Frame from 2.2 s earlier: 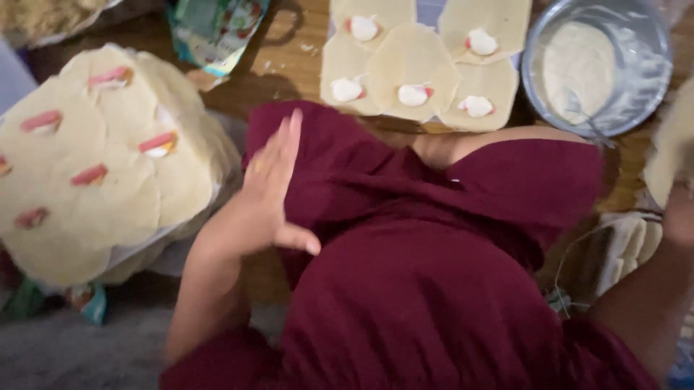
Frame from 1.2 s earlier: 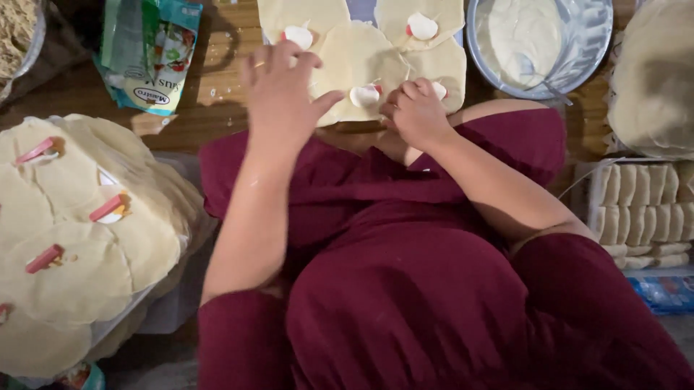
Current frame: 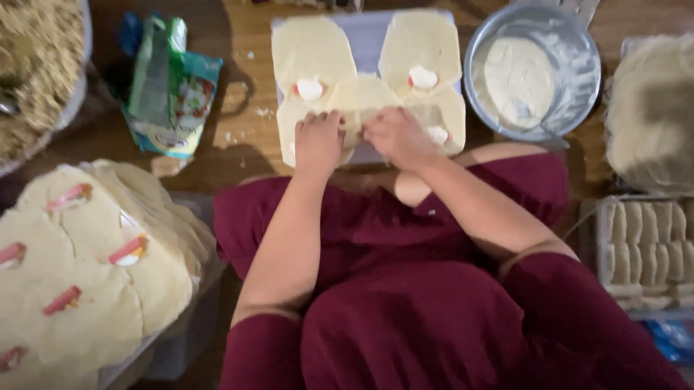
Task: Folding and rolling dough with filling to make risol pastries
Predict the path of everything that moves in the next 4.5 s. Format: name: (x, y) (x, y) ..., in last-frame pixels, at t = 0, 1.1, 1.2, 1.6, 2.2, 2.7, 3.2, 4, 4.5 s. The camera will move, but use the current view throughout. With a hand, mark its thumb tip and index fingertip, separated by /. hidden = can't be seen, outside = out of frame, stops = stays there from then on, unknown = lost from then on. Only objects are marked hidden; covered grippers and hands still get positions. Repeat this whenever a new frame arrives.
filled risol wrapper: (359, 112) (381, 106) (382, 105) (375, 104) (363, 105) (358, 102) (371, 95) (369, 97) (365, 98)
left hand: (342, 133)/(339, 129) (363, 154)/(366, 140) (376, 159)/(379, 136) (398, 165)/(395, 129) (319, 79)/(314, 70) (339, 104)/(332, 106) (351, 104)/(338, 104) (338, 104)/(322, 94) (335, 107)/(315, 89)
right hand: (368, 141)/(368, 139) (412, 112)/(416, 114) (412, 113)/(416, 114) (412, 110)/(415, 113) (394, 105)/(395, 110) (377, 112)/(375, 111) (404, 99)/(404, 94) (407, 100)/(405, 91) (397, 114)/(387, 103)

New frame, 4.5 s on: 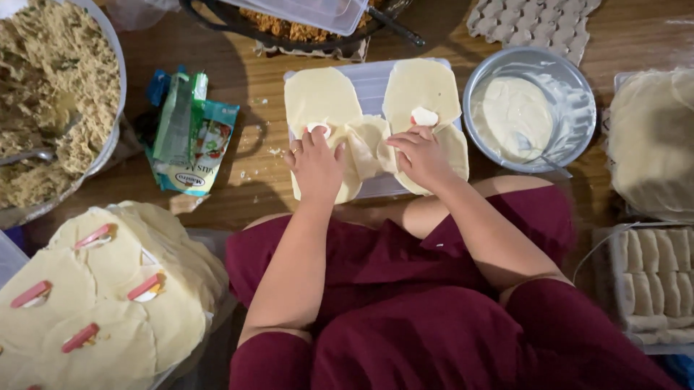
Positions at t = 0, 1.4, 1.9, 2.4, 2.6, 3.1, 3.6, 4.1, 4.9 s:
filled risol wrapper: (369, 146) (366, 150) (359, 154) (367, 149) (368, 147) (368, 145) (366, 136) (365, 126) (364, 101)
left hand: (341, 150)/(323, 134) (364, 187)/(360, 169) (373, 185)/(354, 164) (360, 185)/(362, 172) (356, 177)/(362, 169) (361, 165)/(359, 159) (350, 145)/(355, 143) (343, 131)/(343, 134) (371, 114)/(363, 98)
right hand: (400, 154)/(390, 144) (380, 183)/(375, 161) (354, 139)/(358, 141) (384, 181)/(379, 162) (385, 176)/(379, 160) (381, 161)/(379, 150) (378, 144)/(368, 132) (381, 124)/(377, 117) (379, 100)/(380, 70)

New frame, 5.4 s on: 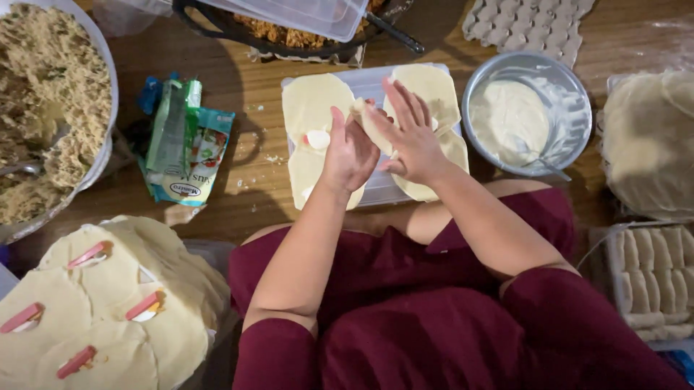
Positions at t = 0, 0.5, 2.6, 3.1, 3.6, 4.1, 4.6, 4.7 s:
filled risol wrapper: (316, 108) (316, 108) (316, 108) (291, 103) (293, 106) (285, 107) (288, 101) (285, 99)
left hand: (334, 111)/(377, 97) (317, 116)/(373, 104) (268, 106)/(272, 107) (285, 142)/(283, 139) (282, 139)/(282, 139) (277, 128)/(282, 130) (269, 117)/(276, 118) (270, 114)/(275, 116)

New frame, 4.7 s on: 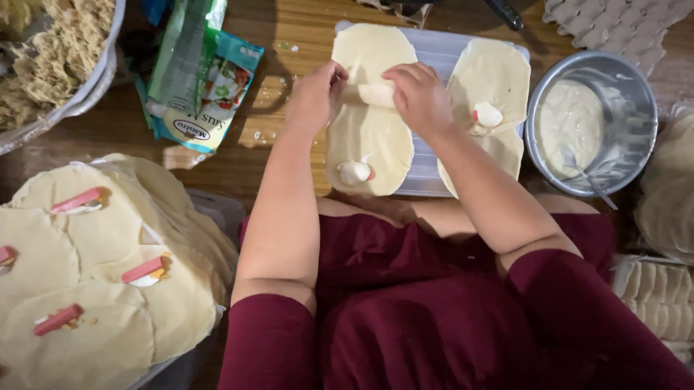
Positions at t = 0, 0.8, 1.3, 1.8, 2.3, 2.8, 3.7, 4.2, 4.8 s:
filled risol wrapper: (373, 71) (373, 71) (393, 77) (389, 70) (385, 71) (385, 70) (384, 67) (383, 61) (392, 48)
left hand: (340, 81)/(344, 85) (328, 80)/(331, 80) (374, 99)/(379, 82) (376, 96)/(382, 79) (357, 96)/(369, 83) (362, 99)/(376, 71) (363, 91)/(367, 89) (370, 69)/(364, 58) (373, 53)/(377, 45)
right hand: (395, 93)/(382, 83) (380, 99)/(356, 76) (420, 115)/(421, 112) (401, 103)/(399, 98) (382, 111)/(388, 85) (388, 99)/(391, 74) (381, 110)/(386, 85) (392, 79)/(390, 71) (405, 66)/(399, 49)

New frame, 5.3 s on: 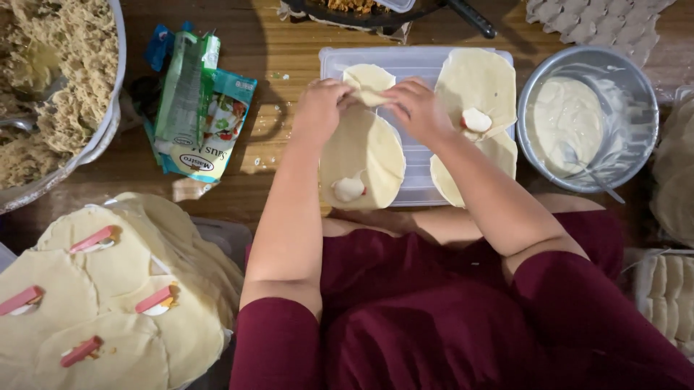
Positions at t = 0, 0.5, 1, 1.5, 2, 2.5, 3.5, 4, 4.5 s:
filled risol wrapper: (369, 89) (373, 85) (374, 83) (382, 69) (383, 70) (391, 77) (610, 300) (659, 349) (660, 343)
left hand: (354, 97)/(353, 91) (352, 96)/(361, 76) (344, 97)/(354, 70) (374, 92)/(377, 53) (382, 74)/(394, 49) (336, 58)/(400, 52) unknown
right hand: (389, 101)/(383, 95) (383, 101)/(374, 77) (393, 93)/(383, 72) (390, 74)/(383, 60) (395, 121)/(385, 48) (398, 129)/(397, 58) unknown

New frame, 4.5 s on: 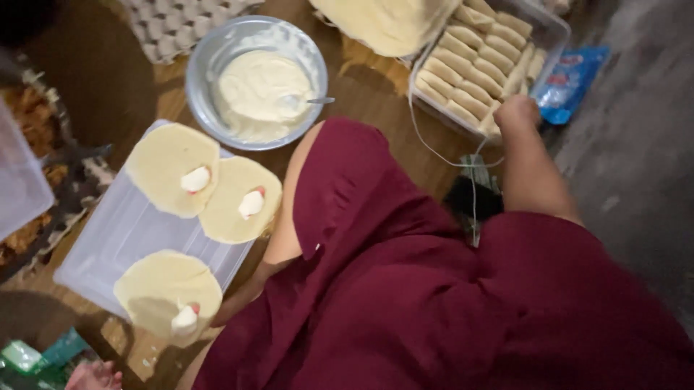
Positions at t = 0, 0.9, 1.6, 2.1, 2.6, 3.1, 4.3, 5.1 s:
filled risol wrapper: (168, 296) (165, 310) (161, 298) (157, 303) (157, 302) (153, 302) (148, 300) (149, 297)
left hand: (110, 366)/(112, 358) (145, 377)/(147, 377) (158, 363)/(150, 358) (155, 361)/(158, 368) (163, 372)/(154, 349) (161, 372)/(150, 354) (131, 356)/(135, 350) (145, 351)/(124, 332)
right hand: (497, 112)/(513, 106) (190, 355)/(185, 360) (166, 370)/(161, 371) (165, 339)/(154, 332) (168, 333)/(166, 332) (171, 343)/(159, 340) (151, 345)/(153, 332) (160, 329)/(148, 325)

